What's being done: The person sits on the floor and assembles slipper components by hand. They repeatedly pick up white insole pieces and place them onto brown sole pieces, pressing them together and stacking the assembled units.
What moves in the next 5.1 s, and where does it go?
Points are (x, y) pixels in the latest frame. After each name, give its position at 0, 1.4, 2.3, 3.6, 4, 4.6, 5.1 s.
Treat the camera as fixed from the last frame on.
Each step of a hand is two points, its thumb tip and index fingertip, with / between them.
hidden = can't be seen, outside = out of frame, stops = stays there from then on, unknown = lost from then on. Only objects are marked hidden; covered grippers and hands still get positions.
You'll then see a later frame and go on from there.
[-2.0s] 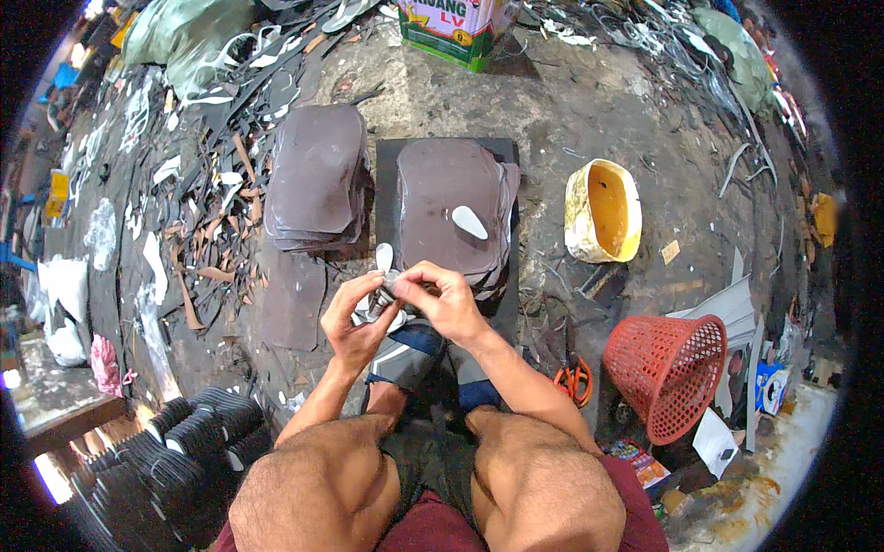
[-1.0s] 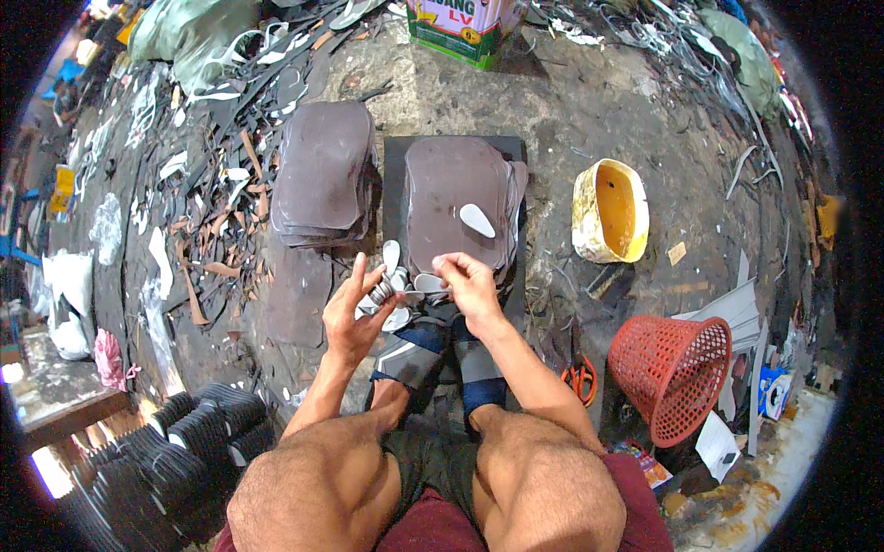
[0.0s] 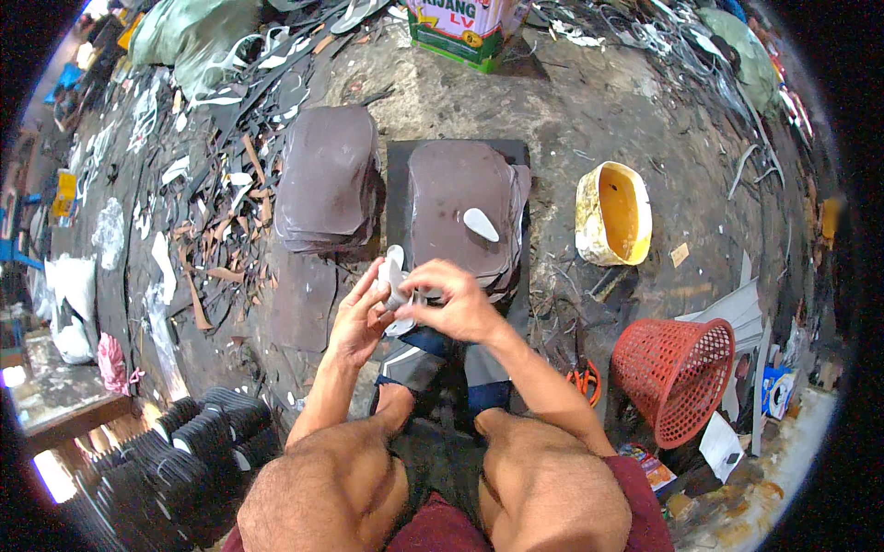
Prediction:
bunch of white teardrop pads: (391, 286) (398, 294) (396, 299) (394, 319) (394, 305) (392, 300) (409, 294)
left hand: (382, 285)/(378, 258) (377, 293)/(381, 277) (382, 299)/(380, 284) (396, 320)/(396, 301) (384, 307)/(377, 293) (399, 309)/(373, 290) (407, 292)/(406, 308)
right hand: (411, 295)/(415, 279) (411, 290)/(410, 285) (410, 290)/(410, 295) (401, 331)/(397, 330) (415, 296)/(419, 294) (402, 300)/(406, 296) (416, 287)/(419, 287)

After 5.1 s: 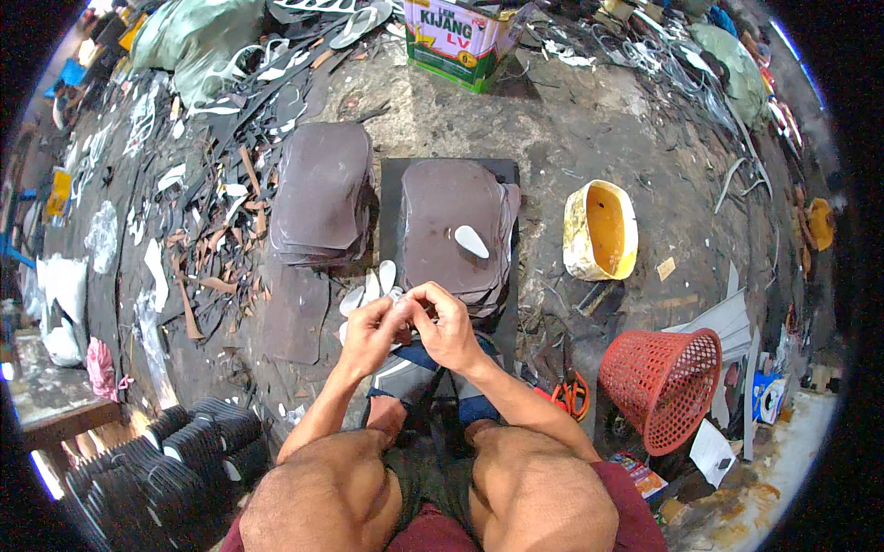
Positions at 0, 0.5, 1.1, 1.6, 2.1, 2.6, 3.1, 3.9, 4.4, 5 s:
bunch of white teardrop pads: (399, 309) (342, 286) (370, 312) (387, 297) (368, 297) (379, 311) (376, 311) (364, 324) (337, 313) hidden
left hand: (397, 307)/(397, 323) (351, 304)/(345, 288) (374, 321)/(370, 317) (400, 311)/(390, 274) (371, 298)/(367, 276) (389, 319)/(375, 292) (365, 302)/(368, 286) (359, 314)/(362, 298) (345, 314)/(338, 293) (392, 301)/(389, 291)
right hand: (406, 302)/(409, 302) (419, 303)/(416, 299) (424, 308)/(421, 296) (397, 305)/(394, 281) (398, 317)/(389, 303) (384, 318)/(387, 312) (392, 330)/(386, 317) (410, 289)/(413, 286) (411, 287)/(418, 275) (473, 291)/(470, 274)

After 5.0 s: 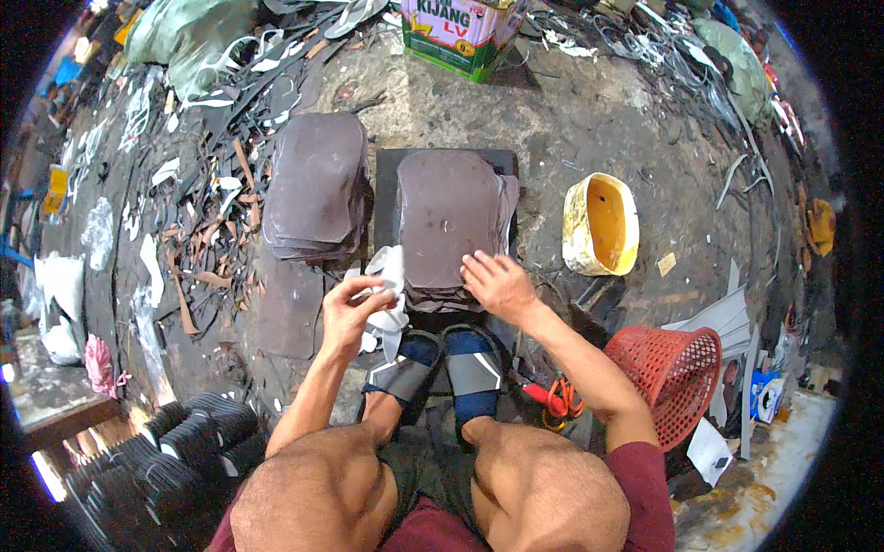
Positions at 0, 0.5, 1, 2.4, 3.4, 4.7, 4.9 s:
wide brown sole sheet: (447, 218) (459, 105) (435, 210) (452, 242) (462, 137) (442, 194) (431, 218)
white teardrop pad: (392, 269) (443, 252) hidden hidden (443, 257) (449, 262) hidden
left hand: (386, 295)/(382, 284) (441, 279)/(444, 262) (435, 280)/(440, 263) (374, 265)/(370, 231) (441, 266)/(433, 259) (445, 284)/(445, 265) (441, 288)/(438, 269)
right hand: (469, 284)/(466, 266) (516, 110)/(517, 115) (458, 272)/(453, 255) (528, 243)/(524, 212) (517, 195)/(511, 194) (476, 249)/(479, 243) (456, 278)/(457, 264)

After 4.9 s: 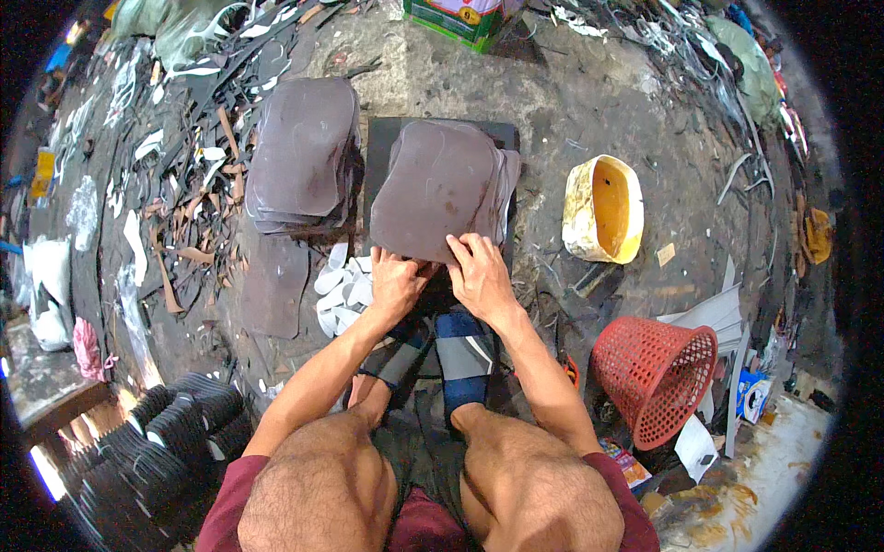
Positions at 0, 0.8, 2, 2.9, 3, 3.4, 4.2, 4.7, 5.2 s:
wide brown sole sheet: (431, 193) (435, 193) (294, 147) stops
stained wide brown sole sheet: hidden hidden (524, 106) (462, 211) (469, 196) (434, 182) (424, 182) (428, 189) (475, 194)
white teardrop pad: hidden hidden hidden (394, 254) (430, 254) hidden hidden hidden hidden
left hand: (437, 267)/(435, 247) (417, 259)/(406, 249) (377, 272)/(379, 248) (398, 274)/(381, 271) (426, 266)/(415, 260) (438, 262)/(439, 245) (436, 261)/(441, 243) (404, 238)/(388, 237) (326, 251)/(317, 243)
right hand: (454, 257)/(455, 243) (454, 261)/(451, 247) (576, 89)/(572, 88) (457, 293)/(461, 266) (493, 254)/(498, 244) (457, 246)/(453, 228) (461, 246)/(459, 232) (459, 262)/(458, 245) (513, 206)/(516, 196)

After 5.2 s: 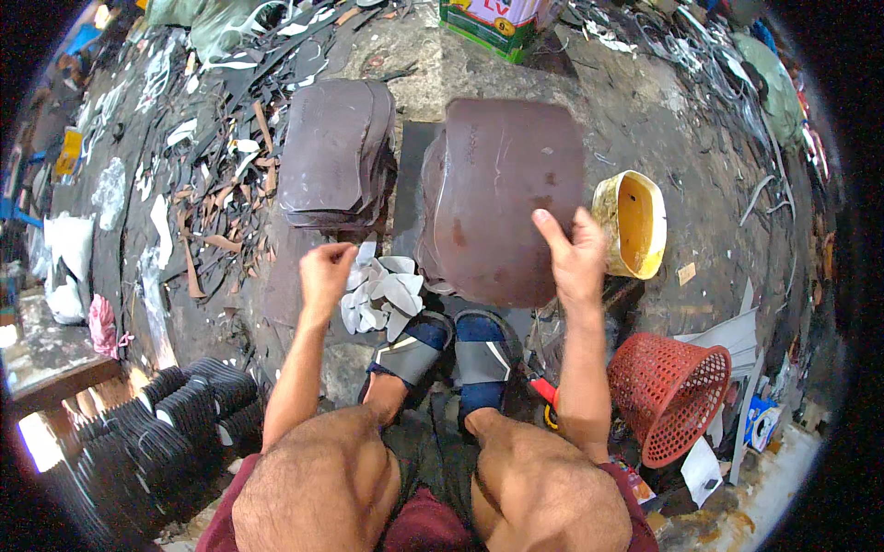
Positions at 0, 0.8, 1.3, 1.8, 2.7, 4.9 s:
stained wide brown sole sheet: (507, 201) (486, 192) (472, 189) (464, 186) (459, 196) (338, 143)
left hand: (357, 247)/(349, 240) (361, 261)/(358, 250) (462, 269)/(463, 249) (461, 269)/(465, 253) (429, 235)/(403, 217) (471, 251)/(468, 242)
right hand: (543, 215)/(546, 206) (516, 254)/(518, 250) (477, 259)/(481, 243) (486, 247)/(490, 238) (455, 288)/(458, 256) (598, 93)/(590, 98)

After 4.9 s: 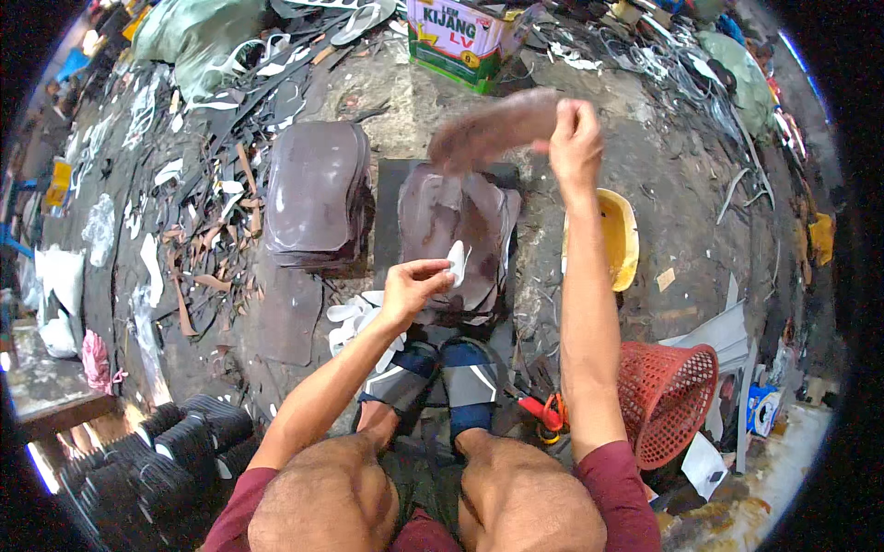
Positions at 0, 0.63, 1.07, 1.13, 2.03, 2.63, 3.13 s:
narrow brown sole piece: (497, 128) (468, 223) (470, 217) (469, 217) (470, 217) (464, 252) (368, 194)
left hand: (448, 275)/(445, 266) (446, 285)/(444, 276) (455, 283)/(455, 269) (453, 283)/(453, 271) (452, 288)/(446, 272) (440, 267)/(440, 243) (374, 209)/(361, 185)
right hand: (560, 110)/(553, 116) (463, 293)/(465, 266) (472, 277)/(477, 270) (469, 279)/(473, 270) (465, 290)/(469, 279) (479, 257)/(466, 239) (453, 258)/(461, 224)

